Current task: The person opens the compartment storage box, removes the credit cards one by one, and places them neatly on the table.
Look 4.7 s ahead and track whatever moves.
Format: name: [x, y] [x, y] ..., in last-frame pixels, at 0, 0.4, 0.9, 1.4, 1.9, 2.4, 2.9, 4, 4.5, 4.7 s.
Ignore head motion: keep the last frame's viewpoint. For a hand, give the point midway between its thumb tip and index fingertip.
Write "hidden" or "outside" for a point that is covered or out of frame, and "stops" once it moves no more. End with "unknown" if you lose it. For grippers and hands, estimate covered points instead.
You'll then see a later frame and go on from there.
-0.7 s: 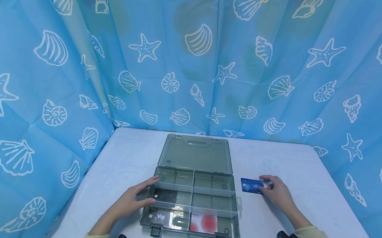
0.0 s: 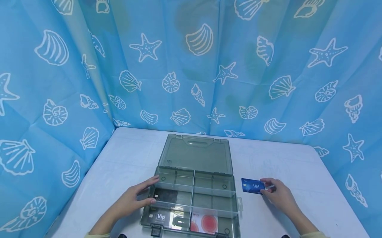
right hand: [262, 182] [258, 184] [250, 187] [241, 191] [235, 197] [228, 209] [224, 213] [216, 216] stops

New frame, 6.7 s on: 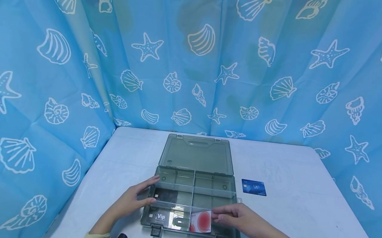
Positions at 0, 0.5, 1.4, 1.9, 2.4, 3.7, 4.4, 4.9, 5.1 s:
white and red card: [201, 221] [199, 221] [198, 222] [202, 222] [207, 221] [237, 204] [256, 197] [269, 194] [274, 192]
right hand: [215, 209] [209, 205] [204, 210] [209, 211] [216, 210] [242, 192] [263, 187] [276, 186] [280, 185]

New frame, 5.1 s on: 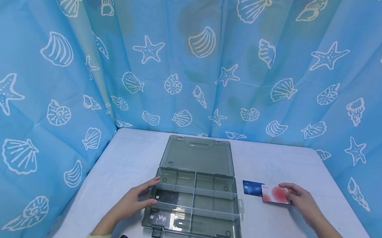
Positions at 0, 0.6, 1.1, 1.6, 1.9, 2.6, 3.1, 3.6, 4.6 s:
right hand: [281, 186] [284, 183] [283, 184] [283, 184] [284, 184] [277, 185] [266, 187] [254, 191] [234, 195]

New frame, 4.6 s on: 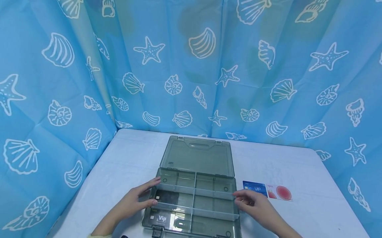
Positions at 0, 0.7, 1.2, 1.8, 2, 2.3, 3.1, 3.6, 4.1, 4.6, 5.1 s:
right hand: [234, 195] [219, 196] [207, 194] [191, 191] [189, 192] [184, 191] [178, 192] [179, 192] [178, 190] [173, 186] [168, 188]

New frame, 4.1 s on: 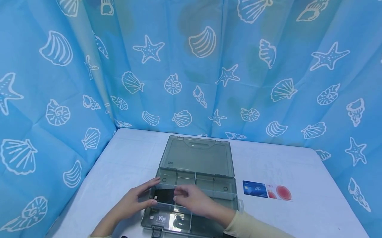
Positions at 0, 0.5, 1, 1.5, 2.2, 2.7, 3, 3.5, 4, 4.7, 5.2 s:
black VIP card: [164, 196] [162, 194] [161, 194] [161, 194] [164, 194] [168, 195] [172, 196] [178, 195] [186, 196] [196, 194] [208, 195]
right hand: [177, 190] [173, 186] [168, 188] [168, 189] [171, 188] [177, 189] [181, 189] [188, 189] [195, 188] [206, 186] [217, 186]

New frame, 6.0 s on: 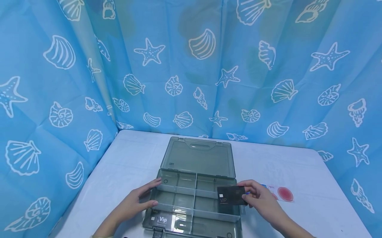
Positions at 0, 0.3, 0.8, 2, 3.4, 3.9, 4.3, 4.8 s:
black VIP card: [232, 196] [240, 196] [252, 198] [259, 207] [258, 207] [254, 207] stops
right hand: [241, 187] [249, 187] [261, 188] [265, 199] [265, 201] [263, 199] [257, 196] [249, 199]

